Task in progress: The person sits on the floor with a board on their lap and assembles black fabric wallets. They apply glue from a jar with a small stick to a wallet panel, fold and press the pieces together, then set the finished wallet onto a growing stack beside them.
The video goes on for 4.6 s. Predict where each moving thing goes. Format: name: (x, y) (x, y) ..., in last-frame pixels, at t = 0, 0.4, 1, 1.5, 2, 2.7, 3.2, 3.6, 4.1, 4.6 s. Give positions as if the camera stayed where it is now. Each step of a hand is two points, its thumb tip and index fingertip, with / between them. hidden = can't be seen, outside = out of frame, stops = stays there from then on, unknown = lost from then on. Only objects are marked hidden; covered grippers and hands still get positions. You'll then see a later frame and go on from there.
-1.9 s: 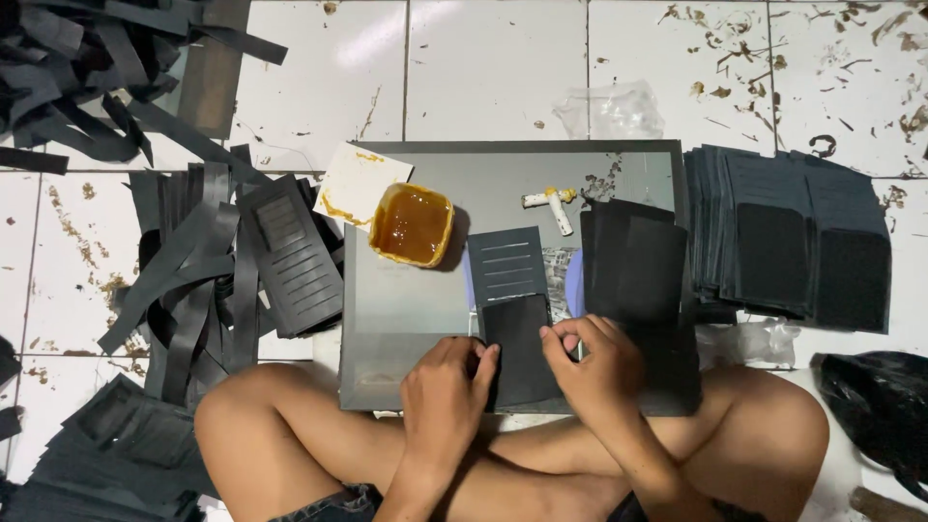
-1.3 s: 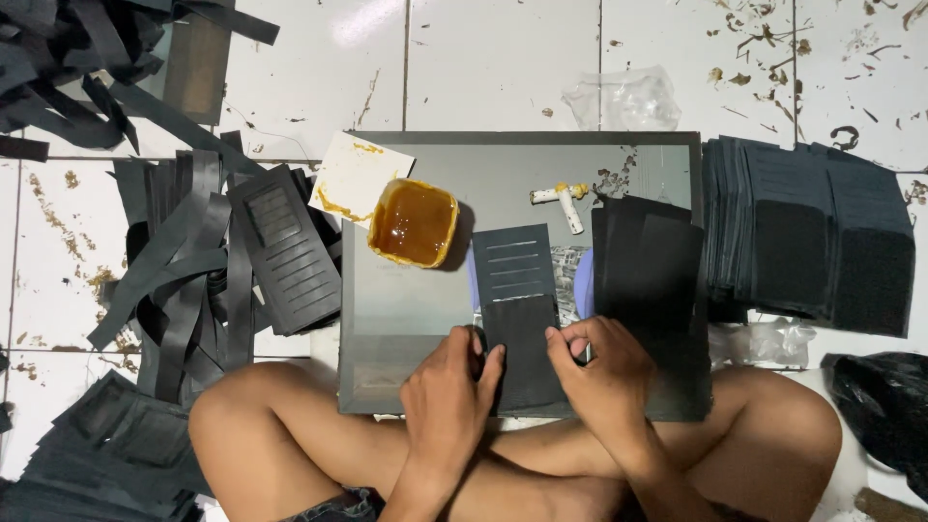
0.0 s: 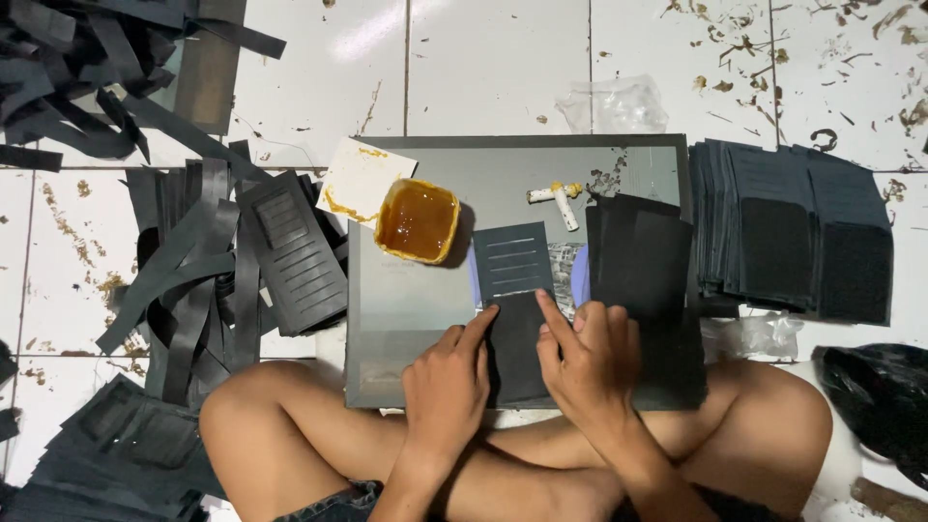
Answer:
left hand: (478, 347)/(488, 307) (476, 347)/(496, 311) (477, 337)/(503, 307) (501, 340)/(496, 304) (499, 339)/(497, 303) (493, 330)/(495, 300) (497, 332)/(500, 302) (497, 332)/(498, 300) (497, 323)/(495, 296) (497, 323)/(496, 297)
right hand: (550, 327)/(538, 292) (544, 346)/(533, 309) (522, 440)/(504, 383) (531, 393)/(535, 338) (533, 358)/(549, 307) (510, 410)/(527, 355) (523, 342)/(541, 293) (540, 380)/(560, 326) (519, 434)/(539, 376) (529, 423)/(554, 369)

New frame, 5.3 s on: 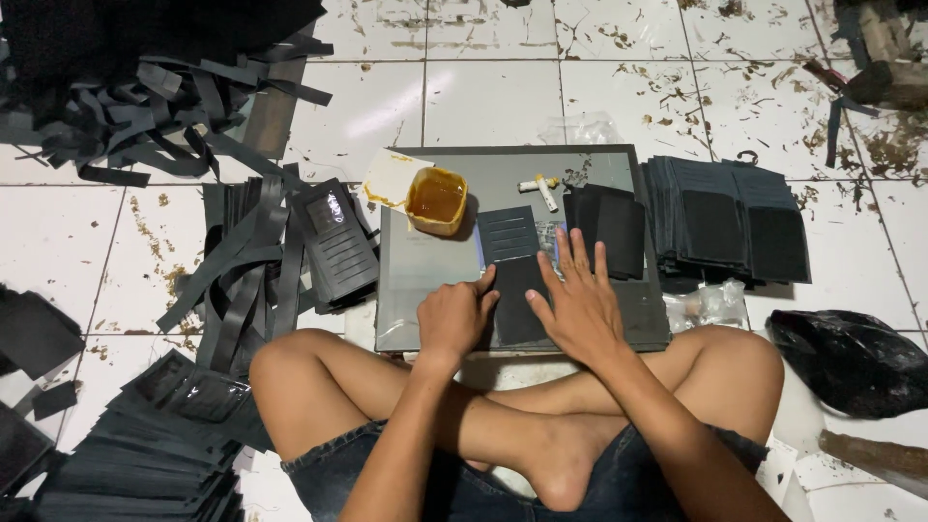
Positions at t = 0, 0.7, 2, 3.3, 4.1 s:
slotted wallet panel with black lining: (513, 273) (515, 272) (516, 275) (522, 368) (567, 399)
left hand: (493, 297)/(493, 276) (490, 294)/(489, 272) (446, 302)/(450, 318) (499, 367)/(507, 370) (552, 389)/(560, 378)
right hand: (529, 294)/(544, 257) (552, 377)/(564, 325) (587, 350)/(586, 332) (553, 407)/(552, 368) (614, 462)/(613, 421)

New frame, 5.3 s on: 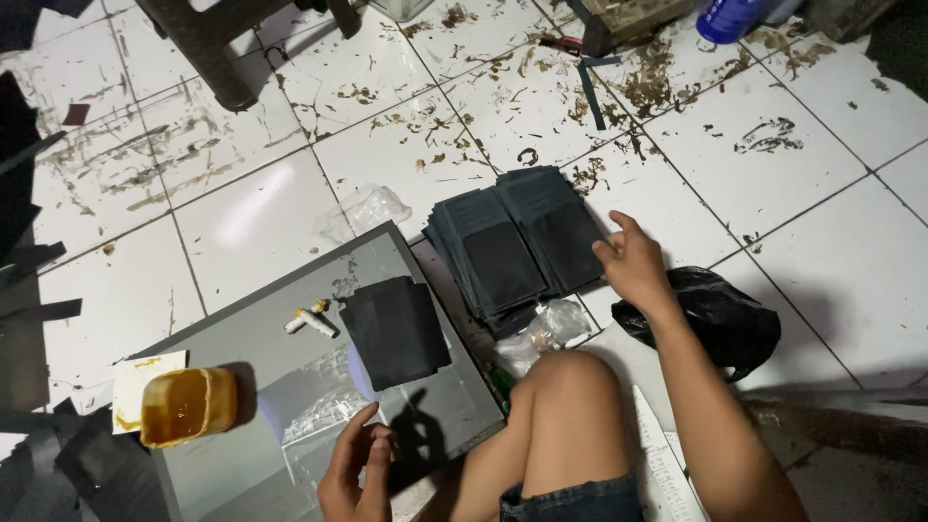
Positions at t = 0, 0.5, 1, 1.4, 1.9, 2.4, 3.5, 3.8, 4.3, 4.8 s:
slotted wallet panel with clear window: (116, 480) (116, 480) (116, 480) (116, 480) (93, 469) (102, 459) (280, 484) (313, 409) (327, 435) (326, 423)
left hand: (384, 446)/(374, 411) (291, 481)/(296, 496) (272, 473)/(271, 499) (292, 469)/(287, 479) (296, 494)/(297, 508) (282, 470)/(285, 482) (268, 460)/(269, 475) (282, 450)/(281, 466) (304, 457)/(280, 449) (314, 467)/(272, 438)
right hand: (602, 248)/(615, 217) (478, 393)/(493, 418) outside outside (156, 514)/(142, 503) (166, 503)/(153, 497) (258, 426)/(252, 413) (269, 369)/(264, 356) (286, 336)/(282, 338) (258, 378)/(266, 375)

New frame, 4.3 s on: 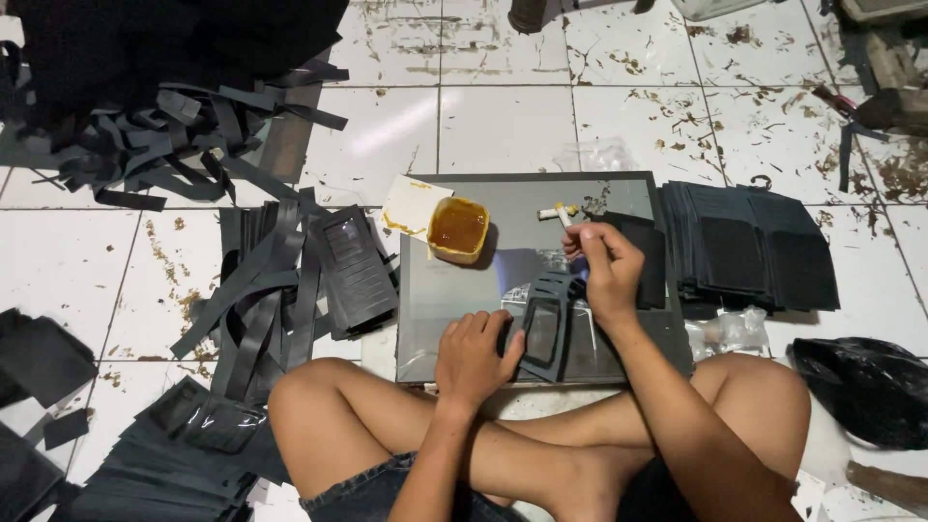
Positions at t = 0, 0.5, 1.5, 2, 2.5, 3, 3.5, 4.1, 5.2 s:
small white glue applicator stick: (566, 219) (566, 219) (566, 219) (576, 214) (505, 228) (458, 223) (458, 228) (489, 251) (568, 300)
left hand: (522, 333)/(506, 316) (521, 346)/(509, 304) (512, 328)/(509, 296) (512, 327)/(510, 301) (512, 324)/(510, 296) (507, 318)/(507, 296) (508, 318)/(505, 295) (509, 317)/(506, 293) (506, 315)/(501, 283)
right hand: (588, 229)/(571, 231) (609, 244)/(591, 247) (557, 307)/(569, 290) (576, 231)/(584, 210) (512, 238)/(507, 226) (459, 227)/(458, 221) (468, 225)/(468, 221) (507, 248)/(504, 246) (579, 315)/(580, 304)

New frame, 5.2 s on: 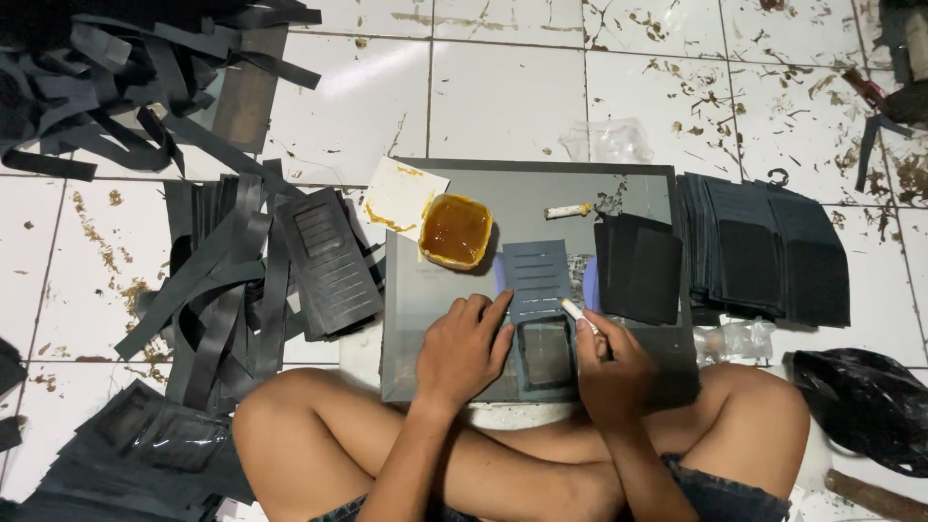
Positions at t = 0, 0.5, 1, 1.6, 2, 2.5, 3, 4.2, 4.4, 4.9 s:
small white glue applicator stick: (579, 315) (565, 314) (523, 315) (520, 356) (527, 405) (507, 317) (525, 412) (490, 272) (546, 266) (582, 309)
left hand: (507, 325)/(503, 290) (508, 327)/(507, 294) (491, 326)/(506, 292) (494, 325)/(498, 285) (492, 323)/(496, 286) (491, 325)/(496, 290) (487, 323)/(499, 293) (494, 318)/(496, 299) (496, 318)/(500, 297) (501, 322)/(502, 296)
right hand: (586, 328)/(588, 316) (565, 324)/(566, 313) (527, 322)/(522, 314) (529, 364)/(526, 357) (538, 406)/(533, 396) (519, 322)/(514, 314) (529, 398)/(527, 394) (499, 258)/(491, 256) (567, 251)/(553, 245) (586, 313)/(585, 304)

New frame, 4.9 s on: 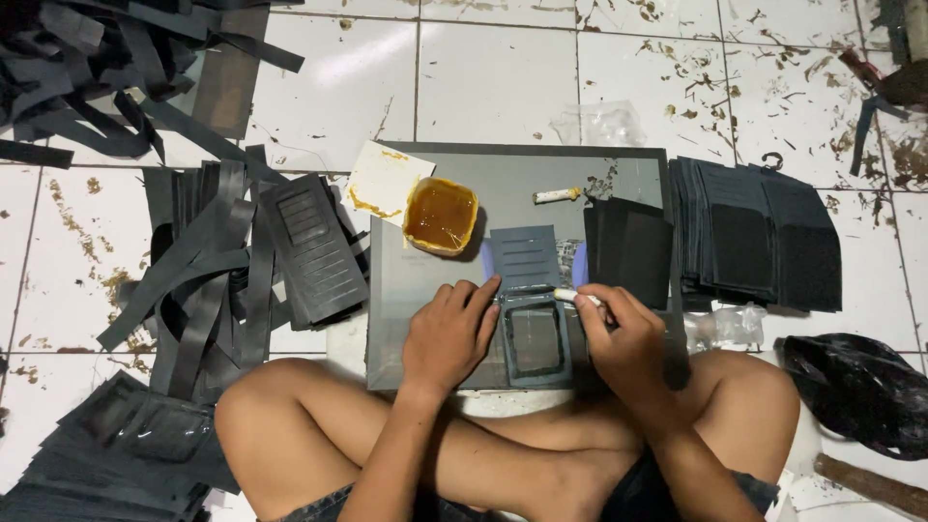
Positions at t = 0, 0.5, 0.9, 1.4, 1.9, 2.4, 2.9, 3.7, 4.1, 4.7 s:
small white glue applicator stick: (574, 296) (573, 316) (576, 362) (559, 378) (537, 393) (550, 380) (540, 370) (572, 208) (569, 198) (565, 202)
right hand: (580, 300)/(578, 291) (574, 318)/(572, 313) (580, 369)/(581, 356) (561, 389)/(560, 379) (541, 402)/(541, 393) (556, 384)/(554, 377) (549, 381)/(547, 371) (575, 226)/(580, 225) (566, 217)/(570, 211) (616, 274)/(635, 264)

